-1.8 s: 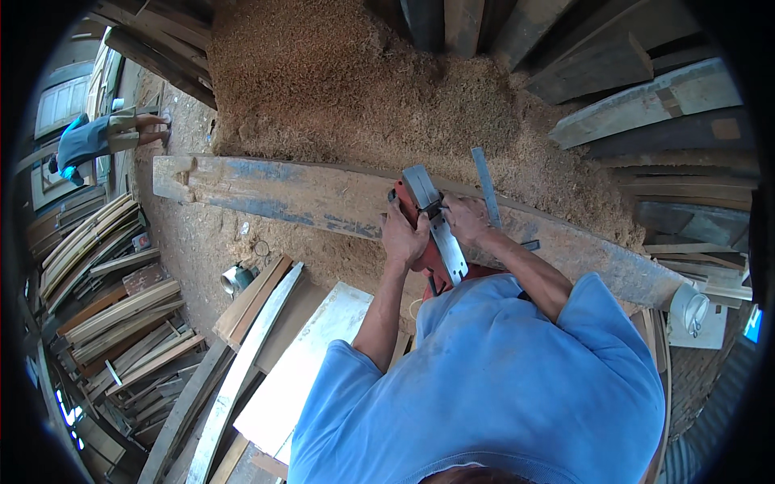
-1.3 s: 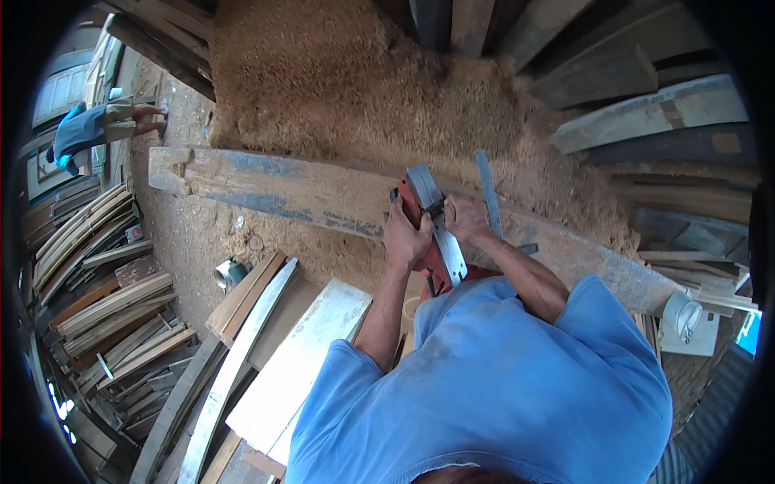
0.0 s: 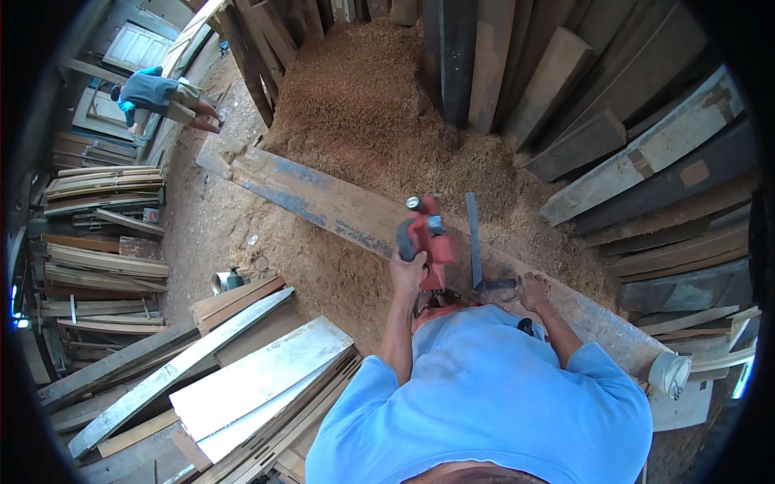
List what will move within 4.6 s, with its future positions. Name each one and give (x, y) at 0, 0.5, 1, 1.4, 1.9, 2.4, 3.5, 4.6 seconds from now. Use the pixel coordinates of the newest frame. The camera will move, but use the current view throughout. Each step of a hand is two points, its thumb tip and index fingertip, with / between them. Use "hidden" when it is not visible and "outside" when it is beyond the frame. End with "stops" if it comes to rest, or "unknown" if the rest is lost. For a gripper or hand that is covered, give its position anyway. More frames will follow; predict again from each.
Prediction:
red electric hand planer: (425, 242) (403, 241) stops
black power cord with yellow sleeve: (438, 299) (438, 299) (454, 301) (452, 307) (434, 326) (387, 332) (407, 254) (391, 290)
left hand: (423, 251)/(414, 245) (406, 249)/(396, 252) (456, 295)/(459, 293) (444, 289)/(451, 286) (461, 337)/(459, 334) (356, 275)/(378, 282) (326, 216)/(333, 219) (395, 216)/(396, 208)
right hand: (518, 293)/(527, 277) (518, 275)/(523, 267) (474, 300)/(469, 289) (462, 314)/(465, 305) (438, 288)/(432, 296) (456, 347)/(452, 349) (533, 276)/(526, 272) (449, 337)/(453, 335)

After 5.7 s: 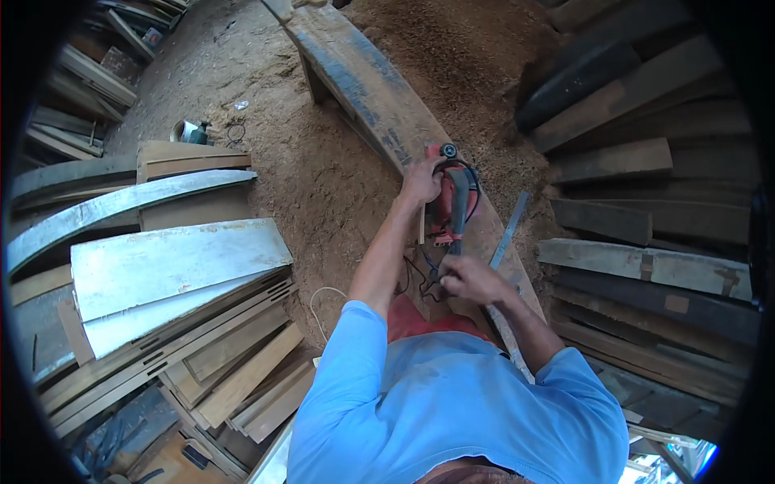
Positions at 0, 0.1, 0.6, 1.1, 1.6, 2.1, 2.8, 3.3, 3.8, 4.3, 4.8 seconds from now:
black power cord with yellow sleeve: (424, 227) (425, 226) (432, 196) (426, 212) (412, 216) (410, 220) (423, 228) (425, 213) (417, 219) (413, 216) (422, 213)
left hand: (438, 174)/(444, 160) (438, 171)/(443, 158) (429, 200)/(425, 181) (419, 182)/(421, 178) (440, 159)/(441, 153) (436, 156)/(429, 150) (422, 267)/(418, 260) (408, 191)/(407, 194) (431, 164)/(428, 164) (412, 199)/(411, 210) (421, 222)/(422, 225)
right hand: (447, 278)/(448, 274) (461, 250)/(459, 246) (436, 211)/(438, 210) (476, 255)/(477, 255) (484, 232)/(482, 239) (464, 313)/(464, 306) (454, 283)/(456, 278) (500, 182)/(493, 184) (494, 167)/(495, 172) (474, 229)/(484, 225) (458, 194)/(466, 184)

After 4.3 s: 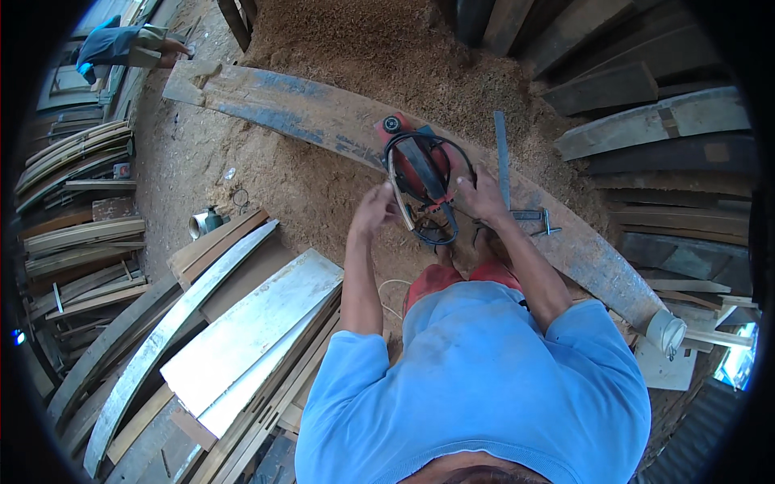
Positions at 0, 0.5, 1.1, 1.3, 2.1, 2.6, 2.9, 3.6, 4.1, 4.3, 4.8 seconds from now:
black power cord with yellow sleeve: (400, 200) (399, 198) (406, 198) (417, 216) (420, 221) (406, 228) (425, 230) (432, 240) (474, 294) (484, 296) (485, 301)
left hand: (390, 186)/(397, 194) (406, 204)/(410, 205) (408, 213)/(411, 202) (418, 242)/(423, 226) (410, 209)/(425, 218) (398, 230)/(417, 226) (416, 241)/(433, 242) (413, 233)/(421, 227) (463, 277)/(466, 271) (460, 276)/(462, 268) (464, 282)/(469, 274)
right hand: (462, 180)/(472, 169) (417, 165)/(422, 148) (435, 128)/(439, 126) (432, 131)/(437, 130) (426, 162)/(429, 156) (446, 114)/(449, 98) (445, 194)/(438, 191) (455, 246)/(453, 240) (512, 315)/(509, 305) (521, 310)/(522, 300) (524, 311)/(522, 303)

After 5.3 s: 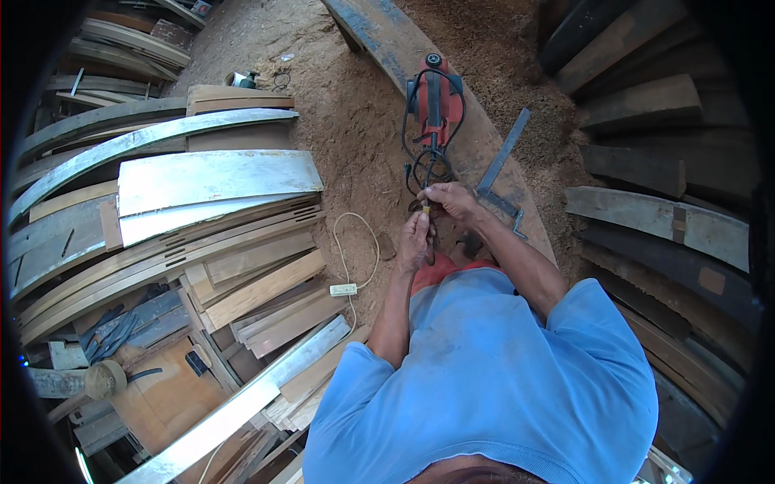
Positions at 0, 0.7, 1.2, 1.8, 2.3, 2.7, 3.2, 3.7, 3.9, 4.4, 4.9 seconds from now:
black power cord with yellow sleeve: (426, 218) (428, 213) (427, 228) (423, 226) (414, 217) (419, 234) (408, 232) (399, 207) (396, 199) (386, 180) (368, 162)
left hand: (426, 216)/(434, 218) (431, 218)/(432, 223) (421, 215)/(433, 221) (405, 201)/(418, 203) (382, 188)/(398, 186) (396, 194)/(408, 198) (397, 216)/(409, 212) (387, 218)/(388, 196) (388, 206)/(384, 186) (383, 178)/(381, 158) (352, 170)/(353, 164)
right hand: (425, 189)/(421, 199) (429, 183)/(426, 189) (431, 178)/(424, 185) (437, 214)/(431, 224) (450, 241)/(453, 247) (454, 269)/(461, 269) (455, 261)/(456, 254) (436, 218)/(427, 212) (435, 230)/(428, 224) (403, 221)/(407, 216) (451, 113)/(458, 102)

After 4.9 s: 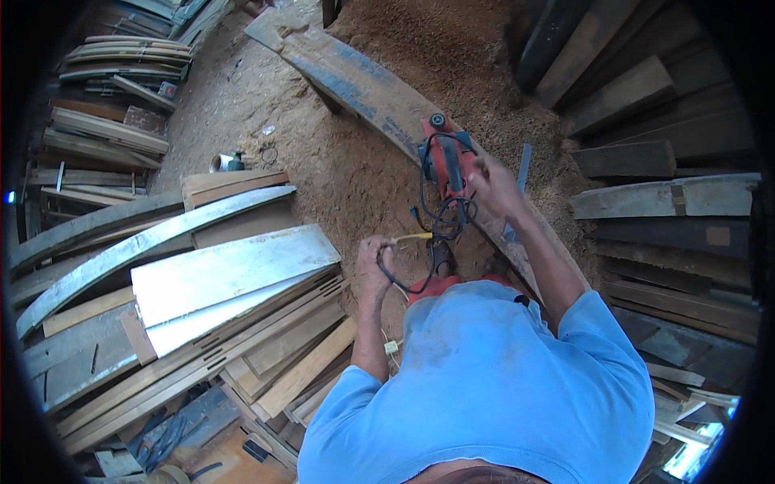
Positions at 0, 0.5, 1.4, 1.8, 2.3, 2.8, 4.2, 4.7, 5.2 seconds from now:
black power cord with yellow sleeve: (406, 240) (407, 246) (394, 240) (387, 234) (418, 211) (453, 213) (406, 251) (403, 236) (395, 236)
left hand: (389, 250)/(389, 244) (382, 265)/(385, 257) (361, 256)/(367, 250) (350, 236)/(354, 229) (397, 215)/(423, 190) (435, 177)/(443, 163) (350, 269)/(356, 268) (365, 235)/(363, 229) (357, 208)/(360, 216)
right hand: (474, 176)/(475, 162) (484, 198)/(477, 204) (485, 220)/(488, 211) (451, 266)/(453, 256) (427, 202)/(429, 179) (486, 280)/(474, 281) (491, 199)/(481, 208) (447, 285)/(438, 287) (471, 211)/(474, 189)

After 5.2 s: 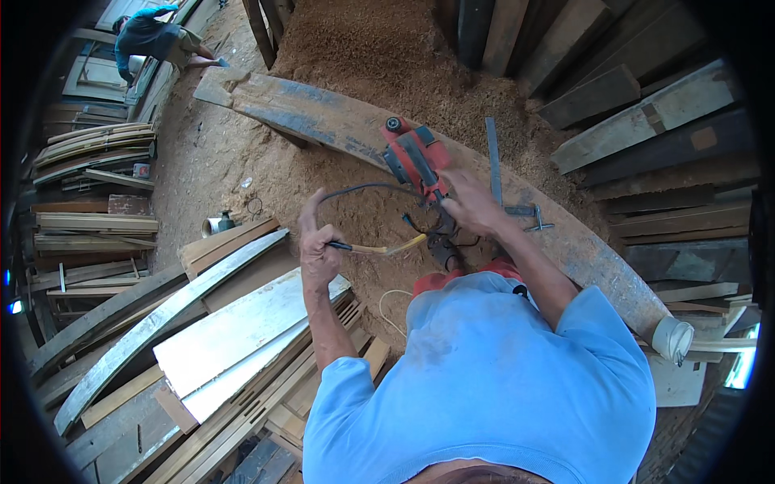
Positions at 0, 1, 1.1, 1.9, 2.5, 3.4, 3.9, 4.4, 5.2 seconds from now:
black power cord with yellow sleeve: (381, 249) (399, 195) (399, 197) (412, 202) (403, 193) (411, 209) (405, 196) (409, 195) (426, 204)
left hand: (337, 235)/(342, 241) (377, 137)/(381, 143) (379, 136)/(382, 142) (395, 143)/(401, 140) (402, 166)/(395, 138) (395, 152)/(394, 146) (398, 161)/(398, 157) (400, 189)/(404, 192) (401, 149)/(400, 142)
right hand: (447, 201)/(444, 179) (495, 218)/(498, 218) (496, 221)/(498, 221) (400, 151)/(403, 147) (412, 165)/(419, 169) (475, 240)/(478, 247) (412, 237)/(423, 236) (439, 173)/(444, 170) (495, 240)/(498, 237)

